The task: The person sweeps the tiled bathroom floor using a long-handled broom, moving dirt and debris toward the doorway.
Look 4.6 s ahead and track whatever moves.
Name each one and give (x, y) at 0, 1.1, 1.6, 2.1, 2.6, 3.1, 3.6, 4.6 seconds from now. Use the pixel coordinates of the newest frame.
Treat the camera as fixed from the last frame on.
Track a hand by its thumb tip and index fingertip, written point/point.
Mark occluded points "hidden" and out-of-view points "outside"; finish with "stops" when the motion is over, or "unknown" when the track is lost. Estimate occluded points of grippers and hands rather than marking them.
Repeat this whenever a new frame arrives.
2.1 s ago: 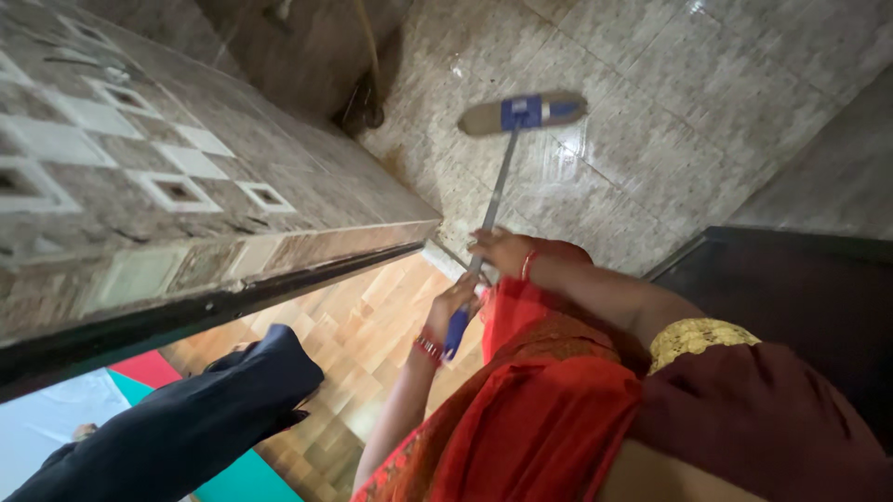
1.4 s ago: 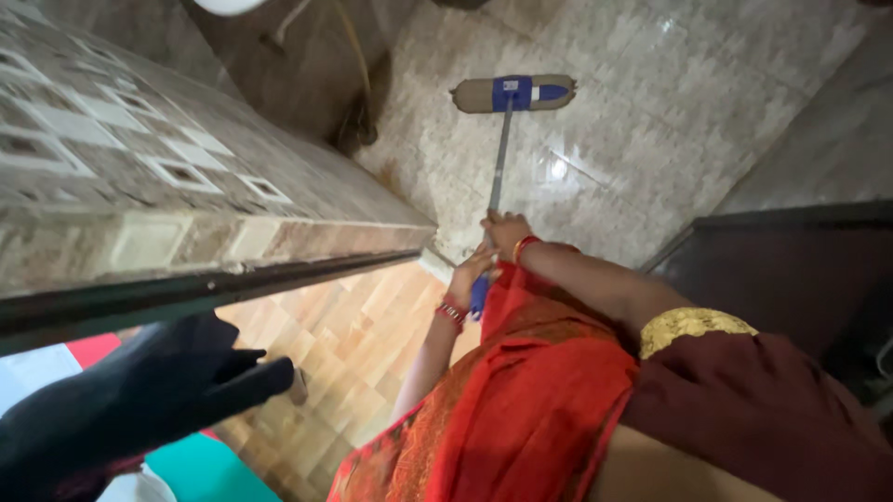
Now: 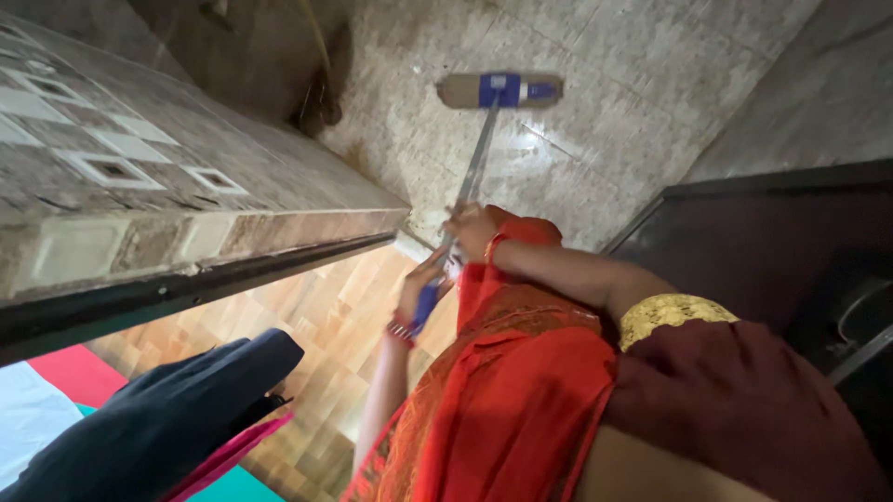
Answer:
long-handled blue and grey flat mop: (500, 91) (535, 33) (515, 157) (522, 44) (543, 49) (517, 164) (536, 56) (533, 142)
left hand: (451, 282)/(445, 279) (502, 190)/(507, 176) (450, 347)/(446, 338) (485, 208)/(491, 195) (487, 242)/(492, 226) (439, 360)/(434, 359) (511, 221)/(512, 206) (446, 346)/(439, 347)
right hand: (459, 244)/(446, 227) (527, 175)/(504, 155) (465, 280)/(454, 278) (490, 172)/(484, 163) (499, 219)/(489, 202) (460, 285)/(448, 283) (511, 170)/(501, 158) (461, 288)/(461, 278)

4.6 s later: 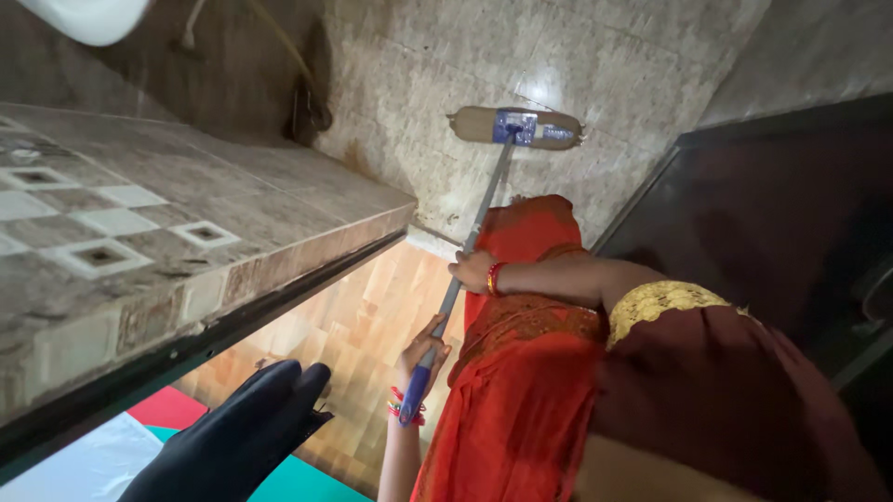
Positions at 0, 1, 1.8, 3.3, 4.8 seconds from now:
long-handled blue and grey flat mop: (515, 127) (530, 70) (421, 51) (449, 42) (481, 0)
left hand: (449, 346)/(443, 348) (462, 271)/(455, 264) (449, 211)/(439, 190) (461, 212)/(455, 206) (496, 177)/(492, 174)
right hand: (462, 281)/(460, 271) (468, 224)/(459, 214) (434, 186)/(425, 178) (452, 183)/(442, 177) (487, 153)/(477, 139)

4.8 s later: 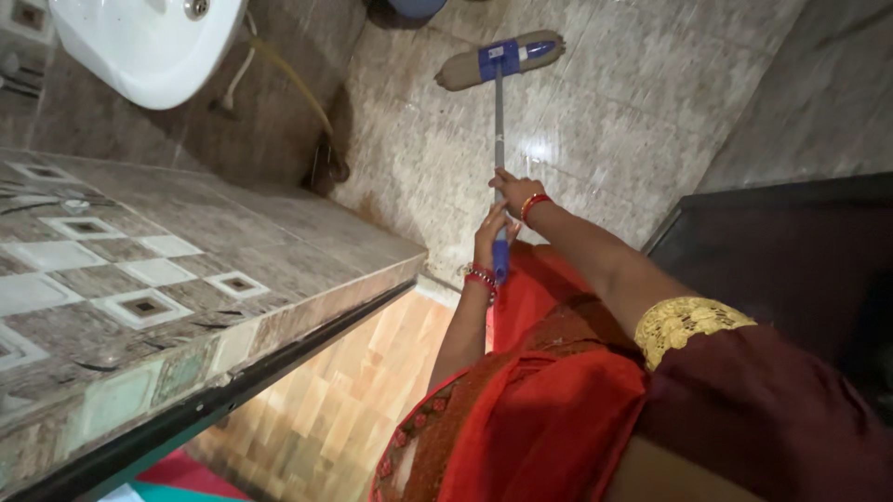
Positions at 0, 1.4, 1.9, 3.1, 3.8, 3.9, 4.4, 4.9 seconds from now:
long-handled blue and grey flat mop: (500, 60) (525, 71) (534, 124) (569, 74) (544, 175) (548, 159) (579, 28) (544, 141)
left hand: (512, 226)/(508, 223) (506, 220)/(511, 207) (474, 323)/(465, 315) (554, 251)/(548, 241) (467, 356)/(463, 356) (475, 334)/(469, 332) (550, 218)/(547, 209) (466, 282)/(462, 275)
right hand: (502, 202)/(492, 187) (509, 205)/(495, 190) (477, 275)/(464, 261) (548, 217)/(535, 201) (478, 303)/(467, 301) (484, 285)/(473, 282) (553, 189)/(542, 166) (480, 247)/(474, 232)

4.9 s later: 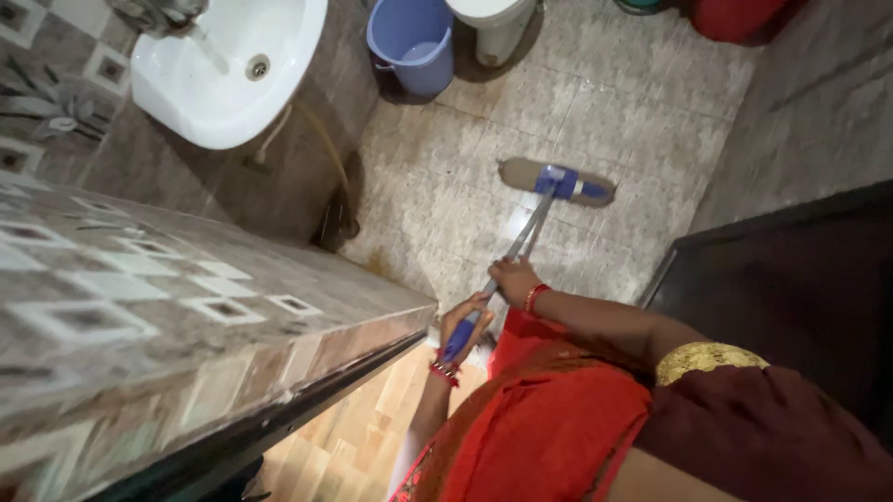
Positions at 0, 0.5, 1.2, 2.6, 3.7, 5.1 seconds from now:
long-handled blue and grey flat mop: (555, 181) (557, 208) (598, 99) (656, 130) (564, 183) (573, 217)
left hand: (491, 314)/(486, 307) (496, 342)/(495, 341) (619, 235)/(610, 225) (621, 242)/(613, 223) (570, 303)/(564, 311) (615, 358)/(603, 360)
right hand: (500, 286)/(494, 271) (501, 308)/(493, 298) (599, 222)/(586, 191) (613, 214)/(601, 203) (543, 270)/(535, 252) (578, 319)/(568, 300)

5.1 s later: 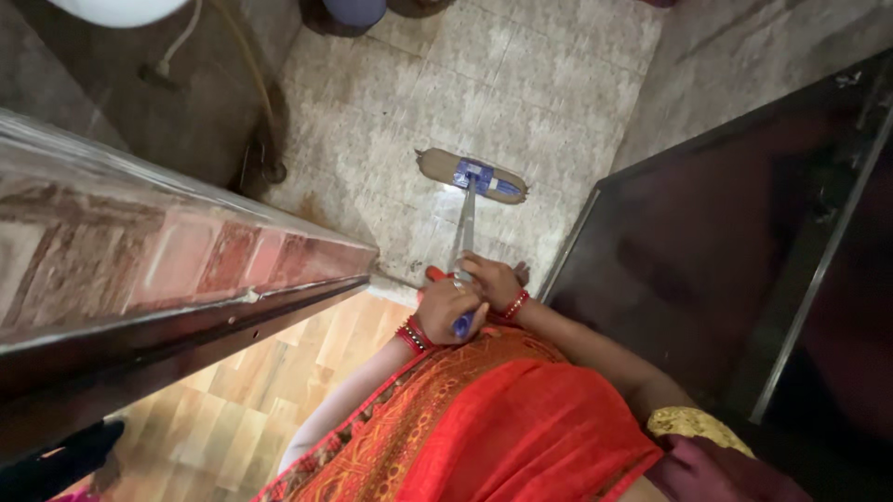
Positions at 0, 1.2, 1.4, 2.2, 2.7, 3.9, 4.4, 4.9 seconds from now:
long-handled blue and grey flat mop: (472, 176) (467, 167) (436, 209) (419, 128) (456, 219) (492, 123) (519, 230) (527, 209)
left hand: (485, 305)/(475, 307) (473, 313)/(473, 303) (466, 356)/(463, 345) (471, 269)/(476, 264) (492, 369)/(493, 355) (522, 284)/(528, 264) (445, 381)/(437, 372) (470, 358)/(468, 352)
right hand: (467, 281)/(460, 262) (461, 282)/(454, 258) (451, 307)/(437, 294) (446, 231)/(441, 225) (471, 311)/(467, 308) (493, 237)/(492, 232) (424, 332)/(443, 318) (445, 319)/(460, 303)

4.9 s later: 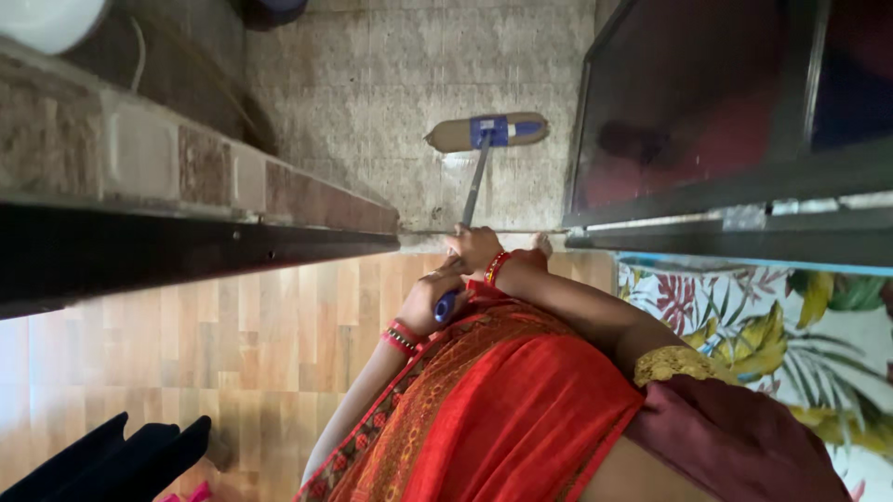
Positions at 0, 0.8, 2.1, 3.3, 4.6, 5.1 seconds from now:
long-handled blue and grey flat mop: (488, 132) (501, 118) (495, 100) (429, 65) (345, 105) (386, 181)
left hand: (468, 293)/(466, 288) (475, 289)/(469, 282) (499, 269)/(494, 261) (497, 228)/(496, 219) (482, 232)/(483, 223) (558, 290)/(556, 285)
right hand: (444, 265)/(455, 247) (457, 257)/(466, 236) (480, 229)/(481, 221) (473, 194)/(467, 186) (438, 206)/(436, 201) (508, 257)/(507, 257)

